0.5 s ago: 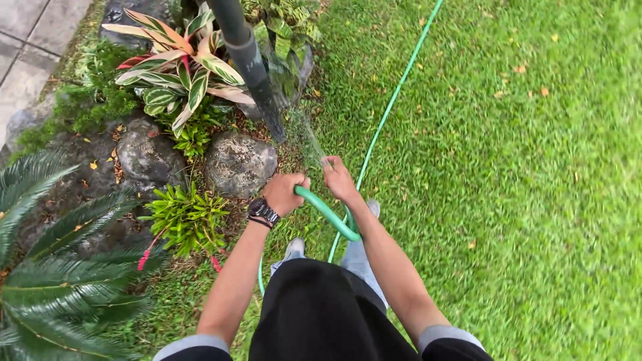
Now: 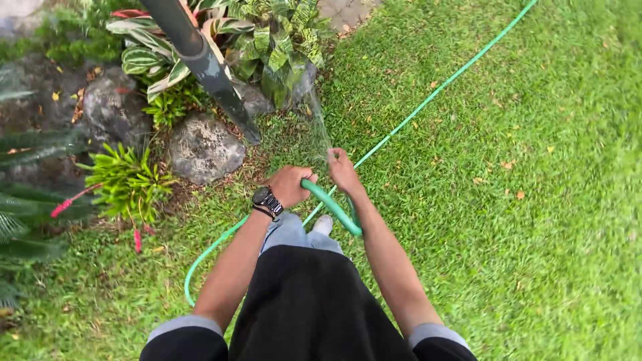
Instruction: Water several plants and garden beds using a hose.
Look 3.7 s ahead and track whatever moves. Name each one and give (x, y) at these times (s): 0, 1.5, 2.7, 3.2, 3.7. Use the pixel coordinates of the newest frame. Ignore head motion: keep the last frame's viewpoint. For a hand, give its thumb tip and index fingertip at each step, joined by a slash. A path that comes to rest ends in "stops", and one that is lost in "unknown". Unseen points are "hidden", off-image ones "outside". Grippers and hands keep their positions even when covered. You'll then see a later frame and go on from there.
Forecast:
green garden hose: (332, 207) outside outside outside outside
left hand: (307, 189)/(310, 187) outside outside outside outside
right hand: (329, 151)/(331, 152) outside outside outside outside

